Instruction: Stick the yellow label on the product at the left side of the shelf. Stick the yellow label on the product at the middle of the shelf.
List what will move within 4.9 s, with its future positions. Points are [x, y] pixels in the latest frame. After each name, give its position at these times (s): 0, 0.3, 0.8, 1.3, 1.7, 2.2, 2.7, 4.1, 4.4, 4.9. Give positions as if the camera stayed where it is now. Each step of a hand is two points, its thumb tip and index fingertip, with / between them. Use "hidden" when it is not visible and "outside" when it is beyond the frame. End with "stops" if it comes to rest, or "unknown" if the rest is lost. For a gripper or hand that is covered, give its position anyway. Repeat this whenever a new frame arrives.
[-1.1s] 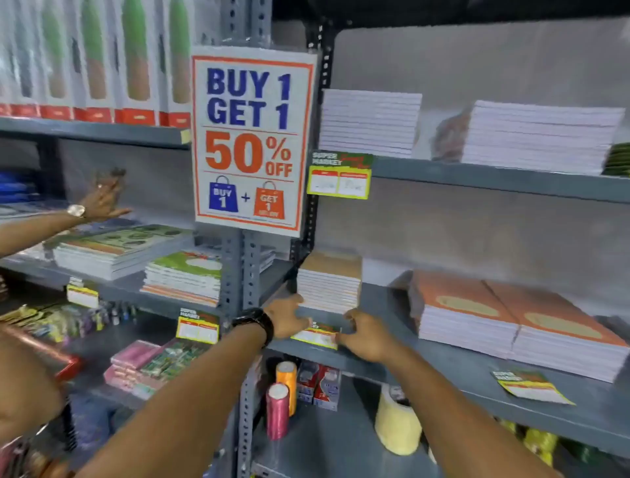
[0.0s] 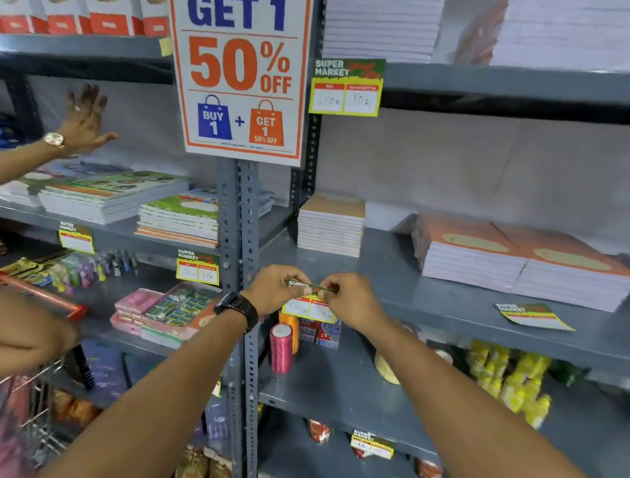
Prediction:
yellow supermarket price label: [533, 316] [533, 316] [533, 316] [533, 316] [533, 316] [533, 316] [528, 314] [547, 350] [548, 349] [527, 347]
left hand: [310, 291]/[309, 288] [309, 288]/[309, 287] [309, 287]/[301, 284] [317, 320]/[309, 287] [315, 332]/[305, 288] [405, 311]/[412, 280] [528, 312]/[507, 291] [543, 348]/[536, 343] [547, 347]/[532, 336] [517, 348]/[512, 323]
right hand: [324, 294]/[318, 294] [323, 293]/[320, 293] [323, 290]/[325, 291] [328, 291]/[332, 288] [340, 290]/[337, 290] [464, 291]/[451, 285] [547, 319]/[531, 297] [565, 357]/[568, 353] [567, 355]/[569, 349] [532, 344]/[557, 334]

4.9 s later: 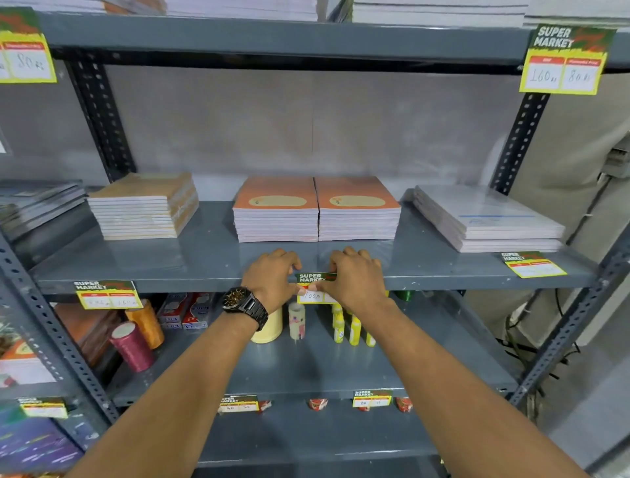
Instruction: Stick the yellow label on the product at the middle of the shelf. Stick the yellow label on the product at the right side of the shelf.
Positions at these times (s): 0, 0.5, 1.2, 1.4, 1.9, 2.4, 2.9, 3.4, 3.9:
yellow supermarket price label: [533, 264] [533, 264] [533, 264] [531, 265] [552, 265] [544, 293] stops
left hand: [303, 291]/[299, 270] [299, 294]/[298, 269] [498, 273]/[472, 253] [525, 268]/[497, 255] [540, 262]/[537, 253] [532, 287]/[524, 281] [530, 286]/[522, 283] [527, 281]/[508, 261] [529, 286]/[510, 269]
right hand: [312, 284]/[334, 269] [339, 286]/[347, 271] [542, 260]/[551, 250] [540, 266]/[548, 251] [553, 261]/[553, 251] [546, 285]/[554, 287] [544, 283]/[550, 283] [545, 283]/[559, 274] [543, 280]/[547, 271]

